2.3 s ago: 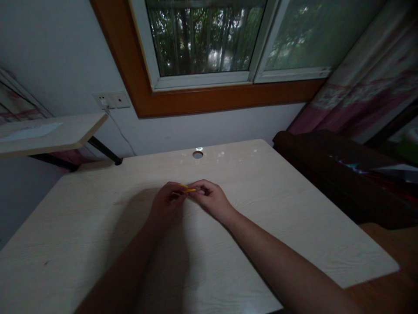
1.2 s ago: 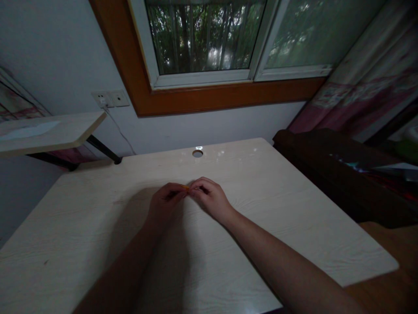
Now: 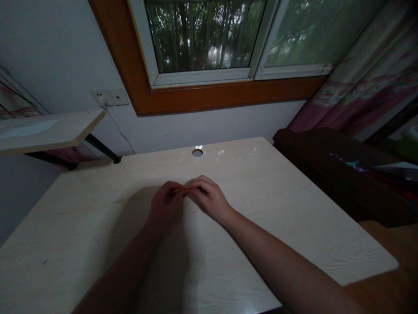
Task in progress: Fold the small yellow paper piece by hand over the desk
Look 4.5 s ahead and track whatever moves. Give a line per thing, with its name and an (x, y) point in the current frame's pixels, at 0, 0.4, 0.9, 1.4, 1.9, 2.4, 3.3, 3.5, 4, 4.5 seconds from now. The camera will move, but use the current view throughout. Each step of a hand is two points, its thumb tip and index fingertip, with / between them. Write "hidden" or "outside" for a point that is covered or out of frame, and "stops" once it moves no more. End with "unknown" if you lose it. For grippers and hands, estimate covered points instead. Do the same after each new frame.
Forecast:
left hand: (183, 192)/(182, 189) (185, 194)/(186, 191) (184, 192)/(183, 192) (185, 193)/(181, 190) (186, 192)/(186, 190) (190, 193)/(188, 192) (191, 193)/(189, 196) stops

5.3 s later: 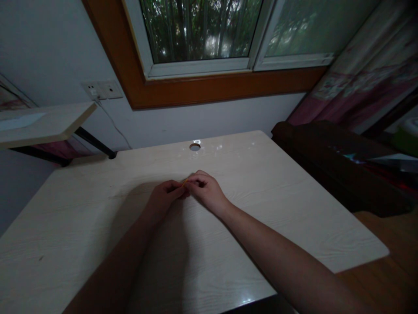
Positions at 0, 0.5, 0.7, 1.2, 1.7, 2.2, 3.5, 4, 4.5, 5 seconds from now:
small yellow folded paper: (184, 183) (184, 186) (185, 185) (183, 184) (178, 184) (181, 178) (179, 179) (179, 178) (175, 181) (174, 180)
left hand: (186, 188)/(186, 191) (187, 189)/(186, 191) (187, 187)/(188, 189) (184, 186)/(183, 189) (181, 187)/(180, 185) (179, 184)/(173, 176) (181, 183)/(182, 185) stops

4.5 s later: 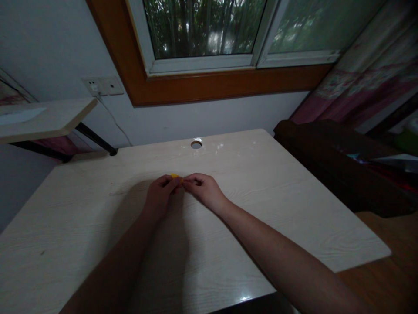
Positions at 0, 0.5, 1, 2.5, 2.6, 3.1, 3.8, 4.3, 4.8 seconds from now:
right hand: (183, 185)/(182, 182) (184, 185)/(183, 185) (185, 183)/(184, 184) (184, 183)/(182, 186) (184, 183)/(183, 187) (184, 183)/(185, 189) (185, 184)/(185, 188) (187, 181)/(186, 185) (185, 185)/(185, 191)

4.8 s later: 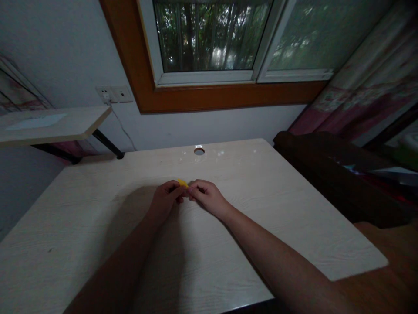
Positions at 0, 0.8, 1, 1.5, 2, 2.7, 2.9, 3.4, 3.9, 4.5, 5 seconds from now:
left hand: (186, 187)/(184, 192) (186, 186)/(183, 193) (186, 187)/(183, 193) (182, 182)/(184, 187) (187, 186)/(187, 179) (188, 188)/(185, 184) stops
right hand: (189, 189)/(189, 195) (188, 188)/(189, 196) (188, 188)/(189, 196) (190, 186)/(189, 186) (190, 187)/(191, 182) (192, 187)/(192, 183) (192, 188)/(192, 184) (192, 190)/(193, 186) stops

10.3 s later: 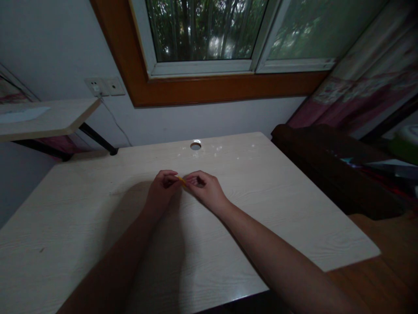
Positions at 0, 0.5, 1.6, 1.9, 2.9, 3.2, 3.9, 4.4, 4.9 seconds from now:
left hand: (182, 181)/(176, 175) (182, 182)/(177, 175) (184, 182)/(183, 180) (184, 182)/(184, 182) (188, 186)/(187, 188) (189, 188)/(188, 190) (185, 184)/(184, 186) stops

